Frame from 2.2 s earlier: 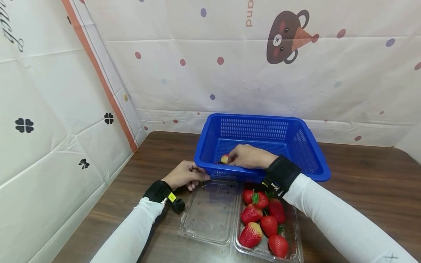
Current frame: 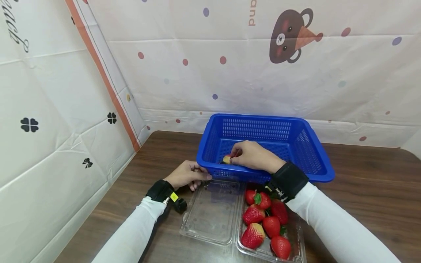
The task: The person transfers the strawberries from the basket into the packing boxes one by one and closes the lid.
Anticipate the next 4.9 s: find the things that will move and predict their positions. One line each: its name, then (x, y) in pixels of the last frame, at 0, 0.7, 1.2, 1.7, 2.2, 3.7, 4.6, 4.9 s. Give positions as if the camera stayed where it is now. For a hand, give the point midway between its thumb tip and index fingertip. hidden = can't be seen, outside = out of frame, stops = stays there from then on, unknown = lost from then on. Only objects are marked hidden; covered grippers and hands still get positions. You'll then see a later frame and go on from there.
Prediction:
red strawberry with yellow shoulder: (233, 155) (232, 154) (233, 151) (242, 147) (247, 149) (262, 184) (257, 202) (256, 206)
right hand: (231, 161) (231, 156) (230, 152) (240, 150) (243, 151) (256, 189) (254, 211) (253, 214)

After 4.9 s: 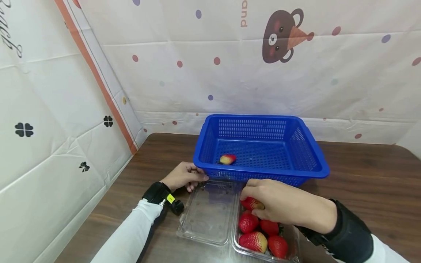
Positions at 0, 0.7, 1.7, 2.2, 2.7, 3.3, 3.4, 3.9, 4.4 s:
right hand: (249, 212) (250, 214) (248, 212) (243, 196) (238, 182) (232, 167) (232, 165) (231, 161) (227, 160)

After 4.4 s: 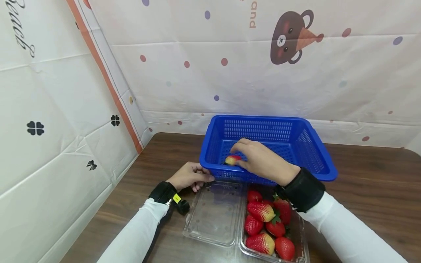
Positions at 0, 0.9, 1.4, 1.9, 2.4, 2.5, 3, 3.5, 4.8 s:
right hand: (234, 161) (226, 158) (224, 159) (226, 158) (226, 159) (226, 160) (228, 162) stops

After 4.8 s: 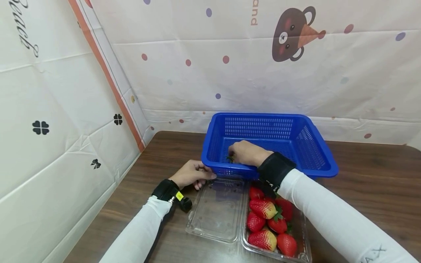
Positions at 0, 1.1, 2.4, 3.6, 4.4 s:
half-yellow strawberry with green leaves: (232, 156) (237, 151) (250, 149) (264, 153) (276, 154)
right hand: (232, 161) (234, 154) (246, 152) (262, 155) (274, 156)

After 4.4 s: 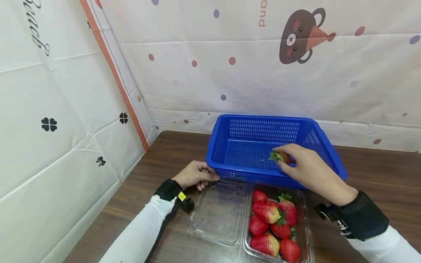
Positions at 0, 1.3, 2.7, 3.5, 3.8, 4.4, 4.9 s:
half-yellow strawberry with green leaves: (281, 157) (288, 159) (285, 181) (277, 195) (275, 197) (272, 201) (272, 202)
right hand: (279, 159) (285, 161) (282, 186) (274, 200) (272, 204) (270, 207) (270, 209)

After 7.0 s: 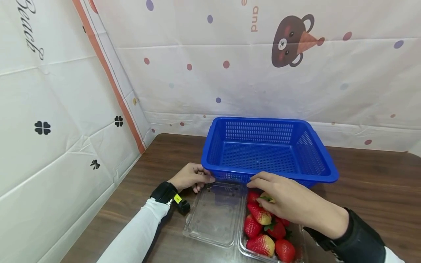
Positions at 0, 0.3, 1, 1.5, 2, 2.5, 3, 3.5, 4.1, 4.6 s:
right hand: (255, 199) (249, 195) (237, 181) (233, 172) (230, 165) (233, 164) (232, 164) (228, 162) (223, 161) (223, 164)

